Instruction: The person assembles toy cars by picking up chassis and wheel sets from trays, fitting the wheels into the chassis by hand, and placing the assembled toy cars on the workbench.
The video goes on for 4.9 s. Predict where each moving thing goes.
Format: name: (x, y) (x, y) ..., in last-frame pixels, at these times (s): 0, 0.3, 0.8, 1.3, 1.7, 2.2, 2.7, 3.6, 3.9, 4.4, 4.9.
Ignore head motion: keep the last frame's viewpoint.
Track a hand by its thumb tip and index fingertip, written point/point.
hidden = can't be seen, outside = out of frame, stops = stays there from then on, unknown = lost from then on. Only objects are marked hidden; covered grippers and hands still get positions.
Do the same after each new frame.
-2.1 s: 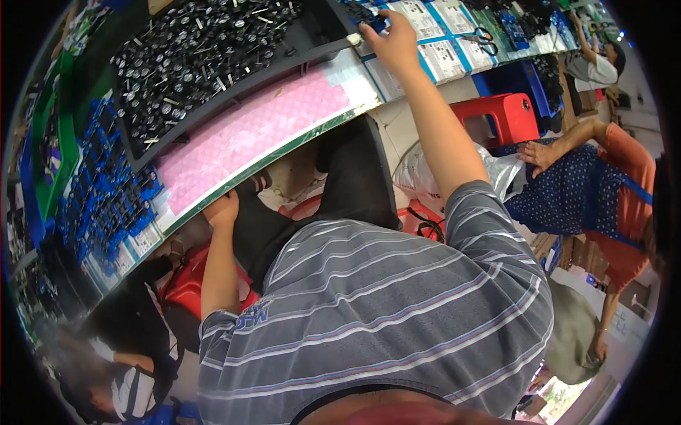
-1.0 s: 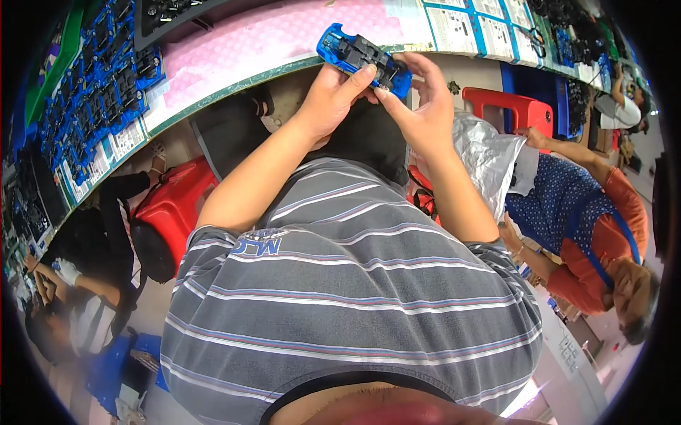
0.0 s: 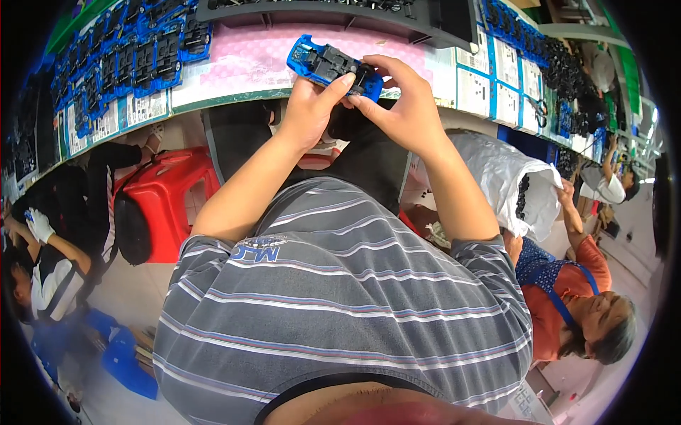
blue toy car chassis: (335, 67) (322, 67) (317, 72) (312, 79) (328, 89) (299, 111) (85, 143) hidden hidden hidden hidden
black wheel set on axle: (362, 79) (349, 80) (345, 83) (337, 92) (329, 108) (319, 127) hidden hidden hidden hidden hidden
black wheel set on axle: hidden hidden hidden (403, 19) (321, 78) (282, 95) hidden hidden hidden hidden hidden
left hand: (350, 75)/(351, 69) (338, 72)/(339, 68) (329, 78)/(330, 68) (325, 84)/(326, 75) (346, 111)/(344, 99) (311, 122)/(291, 86) (87, 137)/(89, 134) (142, 114)/(136, 111) (241, 68)/(237, 68) (234, 72)/(229, 73) (240, 70)/(237, 71)
right hand: (358, 104)/(369, 63) (355, 98)/(369, 52) (408, 16)/(412, 10) (402, 29)/(410, 21) (317, 96)/(335, 66) (347, 69)/(363, 63) (386, 52)/(399, 67) (521, 108)/(516, 116) (553, 118)/(565, 129) (555, 123)/(571, 128) (555, 130)/(565, 133)

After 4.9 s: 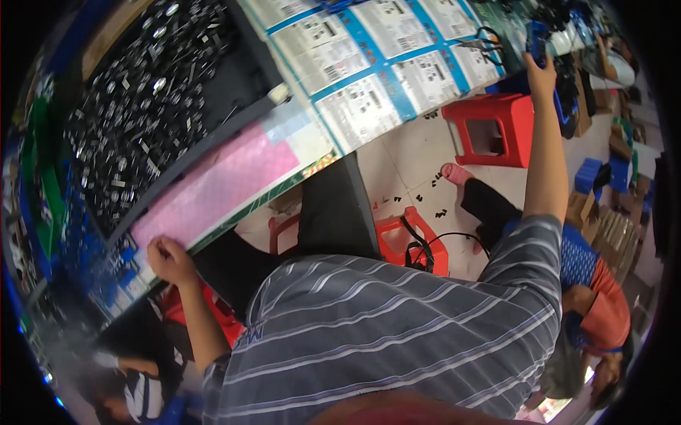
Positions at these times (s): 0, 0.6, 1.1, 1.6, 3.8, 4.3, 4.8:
blue toy car chassis: (538, 45) (357, 81) (216, 254) (195, 271) (203, 267) (201, 266) (199, 256)
blue toy car chassis: (536, 33) (334, 69) (335, 97) stops
black wheel set on axle: hidden hidden hidden hidden (272, 155) (216, 270) (216, 254)
left hand: (165, 236)/(165, 235) (179, 229)/(177, 225) (214, 263)/(220, 231) (202, 280)/(192, 249) (208, 274)/(204, 246) (210, 264)/(213, 254) (201, 260)/(200, 238)
right hand: (525, 52)/(540, 48) (358, 109)/(377, 70) (241, 260)/(225, 222) (264, 43)/(265, 35) (263, 153)/(255, 140) (231, 280)/(205, 258) (194, 96)/(197, 74)

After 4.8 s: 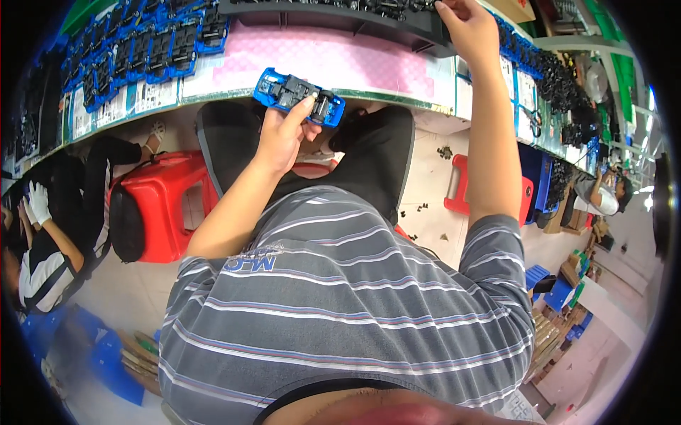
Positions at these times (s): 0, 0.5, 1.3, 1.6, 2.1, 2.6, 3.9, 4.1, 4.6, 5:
blue toy car chassis: (299, 98) (300, 99) (297, 109) (314, 103) (299, 111) (140, 124) hidden hidden hidden hidden
blue toy car chassis: (485, 82) (485, 82) (485, 82) (485, 82) (485, 82) (485, 82) (364, 90) (287, 69) (278, 87) (284, 88)
black wheel set on axle: (322, 107) (323, 110) (320, 120) (321, 124) (323, 129) hidden hidden hidden hidden hidden
black wheel set on axle: hidden hidden (436, 2) (308, 93) (286, 97) hidden hidden hidden hidden hidden
left hand: (308, 100)/(311, 86) (309, 101)/(313, 91) (310, 110)/(315, 110) (334, 118)/(335, 120) (318, 120)/(317, 112) (131, 126)/(136, 119) (290, 105)/(302, 100) (295, 78)/(309, 72) (289, 91)/(290, 83) (300, 89)/(302, 84)
right hand: (435, 11)/(441, 5) (416, 10)/(428, 9) (433, 9)/(439, 3) (310, 107)/(317, 65) (305, 110)/(309, 73) (436, 95)/(435, 93) (385, 107)/(402, 83) (427, 9)/(435, 8) (429, 8)/(425, 8) (462, 59)/(450, 41)

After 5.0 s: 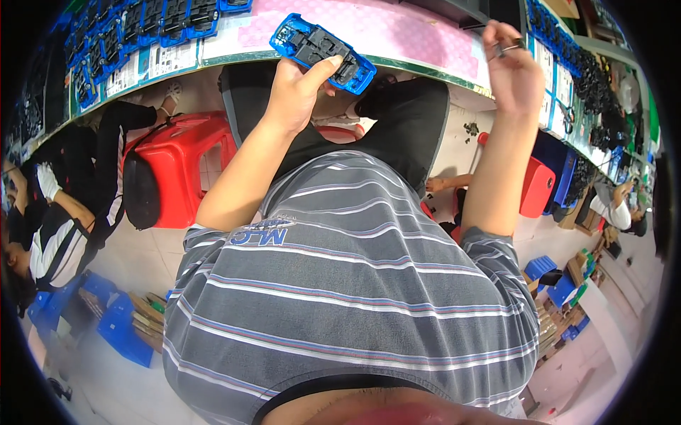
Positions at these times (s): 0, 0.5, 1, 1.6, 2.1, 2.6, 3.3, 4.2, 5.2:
blue toy car chassis: (322, 53) (341, 60) (345, 68) (345, 64) (336, 59) (358, 68) (350, 66) (360, 27) (360, 27)
black wheel set on axle: (508, 48) (426, 80) (373, 82) (368, 79) (360, 74) (381, 85) hidden hidden hidden
black wheel set on axle: hidden hidden hidden hidden outside outside (350, 56) (389, 53) (386, 72)
left hand: (340, 56)/(341, 50) (354, 60)/(356, 56) (364, 70)/(367, 68) (356, 65)/(358, 60) (348, 61)/(349, 60) (371, 68)/(373, 71) (378, 87)/(372, 82) (373, 73)/(381, 64) (374, 92)/(377, 86)
right hand: (514, 48)/(503, 26) (425, 74)/(423, 48) (378, 65)/(386, 56) outside outside (534, 18)/(522, 11) (346, 77)/(364, 54) (380, 80)/(396, 64) (380, 97)/(388, 87)

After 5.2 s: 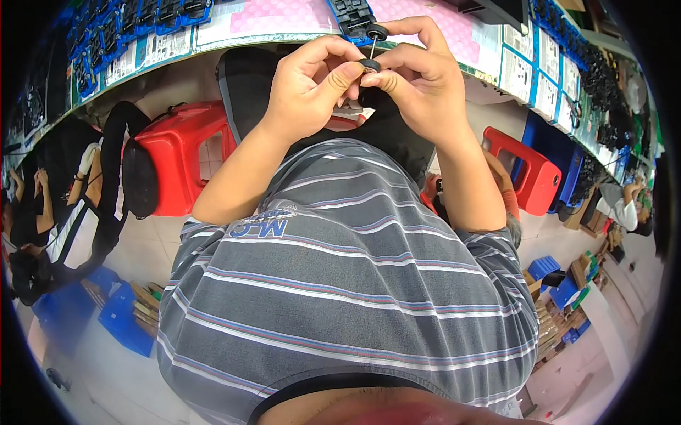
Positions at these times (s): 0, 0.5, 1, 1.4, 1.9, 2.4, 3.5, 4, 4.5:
blue toy car chassis: (353, 15) (353, 15) (359, 15) (339, 31) (348, 47) (308, 40) hidden hidden hidden
black wheel set on axle: hidden (360, 21) (373, 34) (351, 55) (360, 77) (323, 64) hidden hidden hidden
black wheel set on axle: (373, 49) (376, 34) (382, 12) (373, 18) (338, 19) (295, 11) hidden hidden hidden
left hand: (361, 69)/(365, 63) (352, 48)/(351, 52) (359, 20)/(346, 16) (334, 32)/(333, 18) (351, 59)/(342, 35) (307, 47)/(301, 24) (62, 93)/(66, 92) (157, 101)/(150, 100) (298, 62)/(300, 58)
right hand: (368, 75)/(376, 64) (371, 51)/(383, 41) (384, 14)/(382, 13) (368, 30)/(379, 25) (331, 32)/(361, 15) outside/(405, 3) (421, 29)/(426, 32) (420, 29)/(427, 35) (531, 18)/(538, 20)

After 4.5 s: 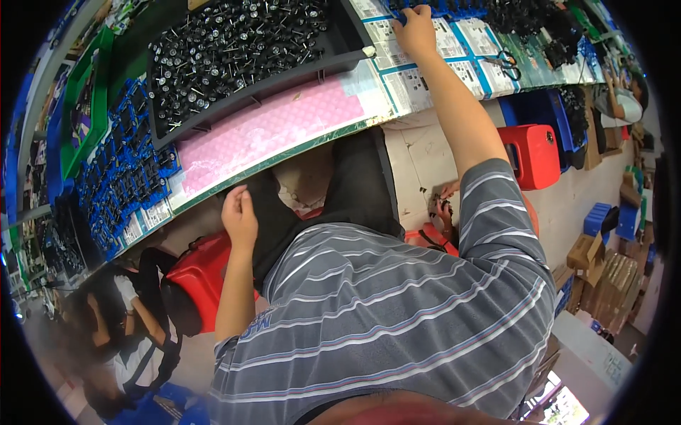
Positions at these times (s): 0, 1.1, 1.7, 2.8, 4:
blue toy car chassis: (404, 11) (260, 176) (253, 166) (246, 167) (257, 164)
black wheel set on axle: hidden hidden (319, 46) (270, 150) (277, 159)
left hand: (247, 192)/(248, 187) (268, 179)/(267, 162) (261, 171)/(263, 152) (254, 171)/(255, 153) (263, 170)/(255, 145)
right hand: (399, 18)/(407, 14) (314, 10)/(327, 6) (313, 49)/(314, 39) (284, 163)/(273, 136) (312, 45)/(325, 37)

